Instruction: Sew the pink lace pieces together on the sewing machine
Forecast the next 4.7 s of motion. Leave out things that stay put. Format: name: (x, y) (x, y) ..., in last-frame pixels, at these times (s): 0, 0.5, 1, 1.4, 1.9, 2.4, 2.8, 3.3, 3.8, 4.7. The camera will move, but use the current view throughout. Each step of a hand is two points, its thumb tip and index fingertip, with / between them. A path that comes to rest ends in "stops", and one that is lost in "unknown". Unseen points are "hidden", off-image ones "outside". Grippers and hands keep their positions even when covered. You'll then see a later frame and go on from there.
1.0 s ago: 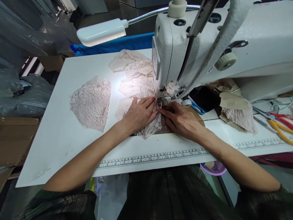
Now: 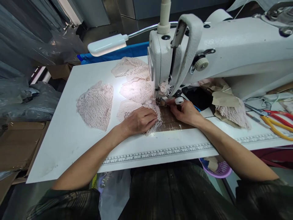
pink lace piece: (140, 115) (140, 114) (141, 114) (142, 113) (140, 114) (139, 113) (138, 111) (138, 108) (137, 107) (135, 102)
left hand: (157, 120)/(157, 120) (159, 122)/(157, 122) (160, 127)/(159, 124) (159, 130)/(159, 125) (160, 132)/(158, 125) (159, 129)/(158, 122) (158, 123)/(158, 117) (157, 122)/(157, 114) (156, 119)/(157, 110) (155, 116)/(156, 105)
right hand: (172, 107)/(169, 109) (166, 117)/(158, 112) (168, 116)/(158, 112) (169, 116)/(158, 112) (167, 118)/(158, 115) (165, 117)/(158, 112) (164, 114)/(158, 108) (165, 115)/(158, 107) (166, 115)/(158, 109) (169, 103)/(168, 107)

